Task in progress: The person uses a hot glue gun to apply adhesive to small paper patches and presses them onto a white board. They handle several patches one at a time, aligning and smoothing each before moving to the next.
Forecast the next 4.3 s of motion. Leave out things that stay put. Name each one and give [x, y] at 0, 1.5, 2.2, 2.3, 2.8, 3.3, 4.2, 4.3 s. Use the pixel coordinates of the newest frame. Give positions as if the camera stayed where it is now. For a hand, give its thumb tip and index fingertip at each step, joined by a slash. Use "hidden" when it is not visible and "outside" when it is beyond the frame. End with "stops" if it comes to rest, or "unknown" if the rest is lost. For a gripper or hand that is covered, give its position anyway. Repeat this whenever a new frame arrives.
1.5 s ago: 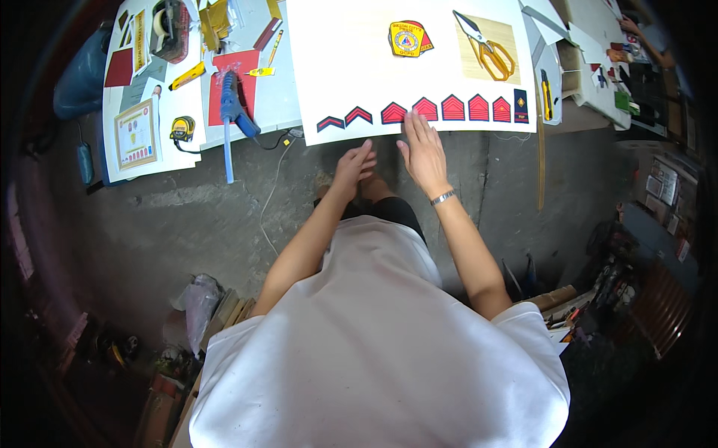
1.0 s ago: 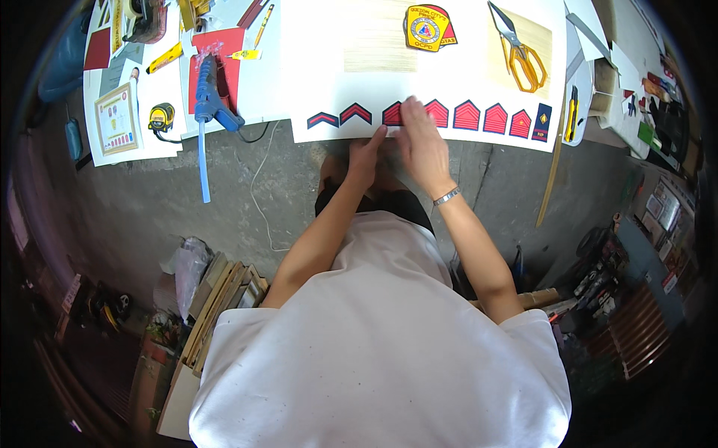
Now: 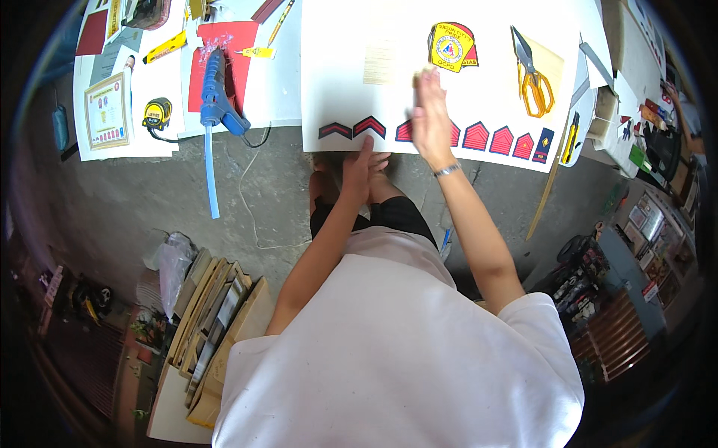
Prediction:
left hand: [369, 138]/[375, 143] [397, 135]/[392, 129] [368, 139]/[385, 140] [366, 136]/[386, 138] [394, 171]/[377, 154] [386, 145]/[400, 121] stops
right hand: [407, 108]/[420, 75] [407, 152]/[404, 128] [415, 148]/[420, 123] [406, 150]/[407, 126] [417, 152]/[424, 129] [416, 151]/[410, 126] [408, 165]/[415, 143] [410, 170]/[416, 148]

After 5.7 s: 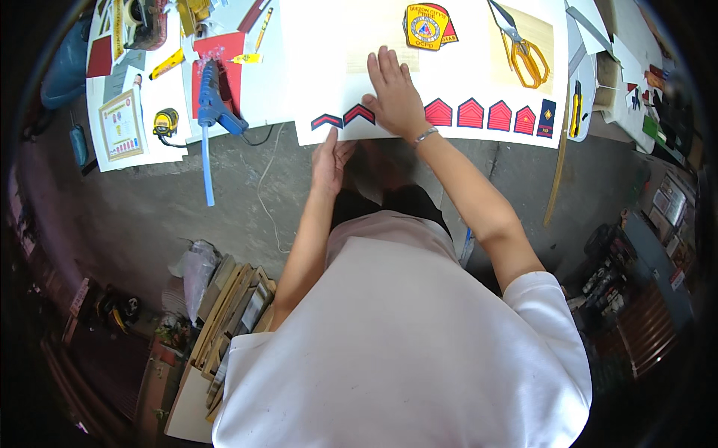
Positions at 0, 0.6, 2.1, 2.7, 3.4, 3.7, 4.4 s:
left hand: [333, 129]/[347, 132] [384, 138]/[401, 113] [316, 181]/[306, 162] [249, 217]/[245, 209] [231, 210]/[232, 205] [252, 243]/[253, 243] [212, 255]/[216, 252]
right hand: [364, 94]/[374, 55] [404, 144]/[403, 118] [392, 130]/[394, 104] [378, 101]/[379, 92] [330, 30]/[333, 30] outside outside

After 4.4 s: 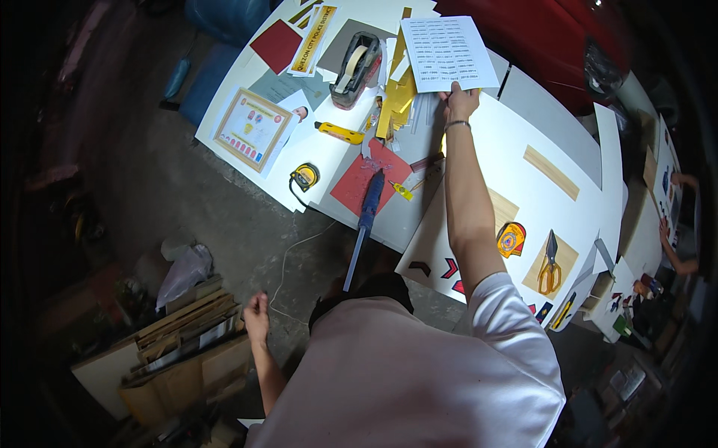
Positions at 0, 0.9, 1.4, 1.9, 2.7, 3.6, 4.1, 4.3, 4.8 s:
white sheet printed with year ranges: [449, 54] [410, 277] [445, 351] [522, 392] [528, 437] [525, 437] [491, 380] [457, 358] [425, 332]
white sheet printed with year ranges: hidden hidden hidden [513, 369] [542, 388] [521, 375] [476, 353] [422, 321] hidden
left hand: [264, 296]/[264, 293] [352, 246]/[376, 232] [408, 304]/[418, 309] [505, 369]/[506, 366] [545, 377]/[542, 376] [517, 364]/[522, 361] [467, 342]/[474, 343] [424, 317]/[433, 321] [391, 309]/[402, 292]
right hand: [454, 82]/[465, 77] [504, 342]/[491, 301] [471, 354]/[481, 354] [518, 399]/[522, 399] outside/[521, 444] [523, 439]/[534, 431] [506, 374]/[505, 371] [488, 361]/[495, 352] [470, 337]/[485, 327]

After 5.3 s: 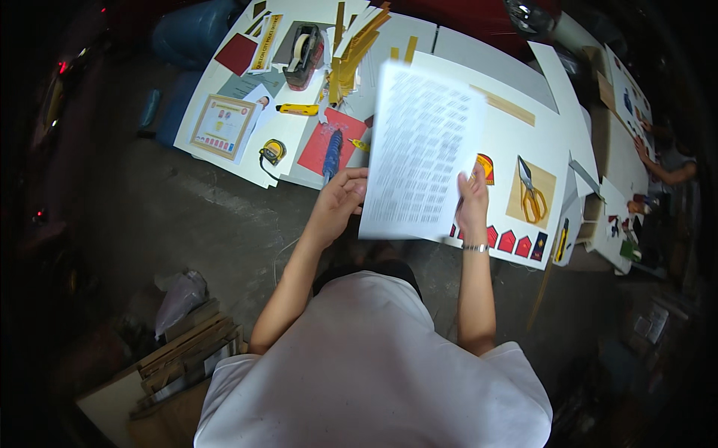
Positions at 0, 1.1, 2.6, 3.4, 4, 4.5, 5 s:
blue hot glue gun: [333, 155] [333, 155] [333, 155] [337, 157] [334, 182] [278, 174] [269, 172]
red and navy double chevron patch: hidden [427, 208] hidden [256, 168] [250, 145] [267, 143] [260, 144]
white sheet printed with year ranges: [421, 152] [389, 67] stops
left hand: [361, 184]/[371, 174] [311, 242]/[314, 245] [294, 218]/[284, 203] [245, 173]/[247, 173] [244, 153]/[247, 152] [260, 154]/[262, 155] [257, 156]/[258, 156]
right hand: [459, 174]/[464, 161] [434, 206]/[443, 203] [322, 240]/[336, 243] [335, 178]/[349, 173] [339, 199]/[346, 202] [299, 207]/[302, 196] [295, 209]/[297, 198]

